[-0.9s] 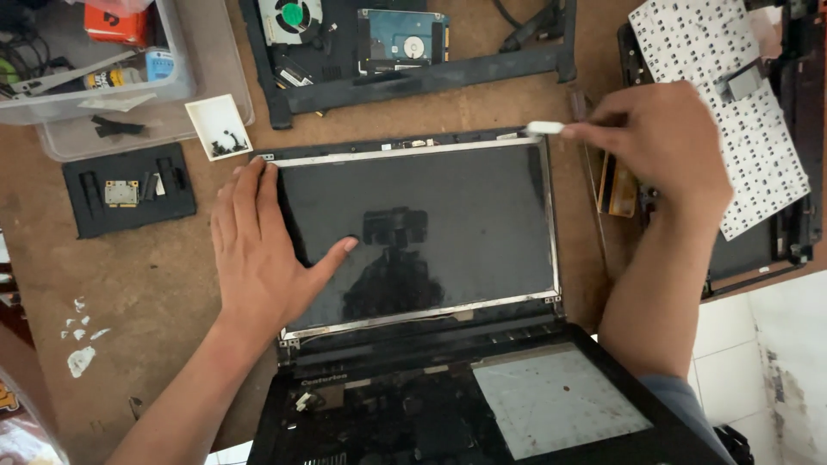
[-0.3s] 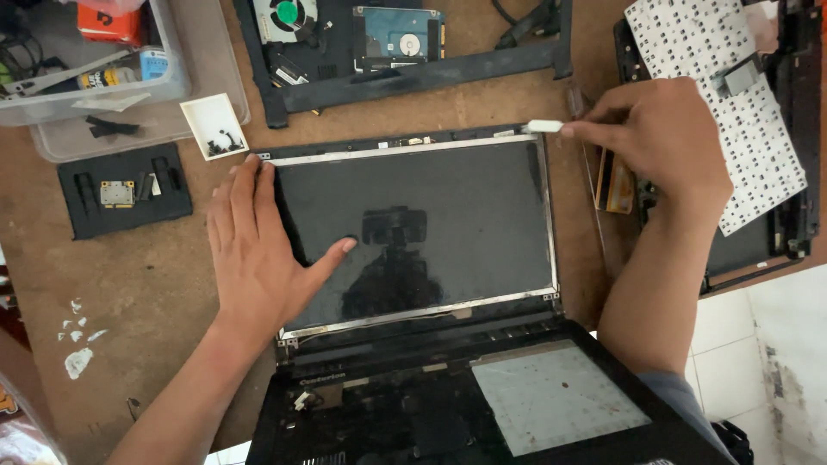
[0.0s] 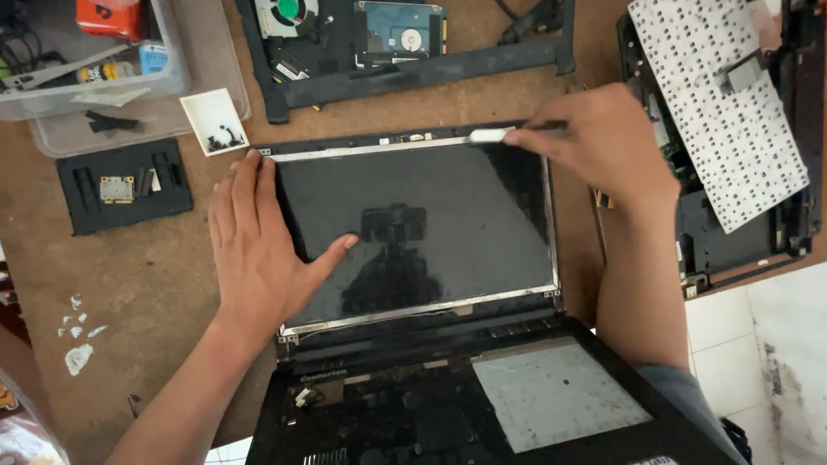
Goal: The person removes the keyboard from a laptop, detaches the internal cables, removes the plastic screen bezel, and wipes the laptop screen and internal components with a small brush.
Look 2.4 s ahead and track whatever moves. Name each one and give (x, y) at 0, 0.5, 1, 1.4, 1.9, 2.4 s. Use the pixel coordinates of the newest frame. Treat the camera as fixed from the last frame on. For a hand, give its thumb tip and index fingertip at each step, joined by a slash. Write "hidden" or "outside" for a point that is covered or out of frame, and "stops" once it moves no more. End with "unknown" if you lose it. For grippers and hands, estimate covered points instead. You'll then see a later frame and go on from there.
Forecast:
small brush with white head: (501, 134) (549, 156) (573, 135) (566, 181) (562, 146) (564, 174)
right hand: (514, 140)/(534, 131) (558, 152)/(580, 150) (578, 144)/(601, 152) (573, 176)/(596, 187) (570, 152)/(591, 157) (574, 176)/(594, 184)

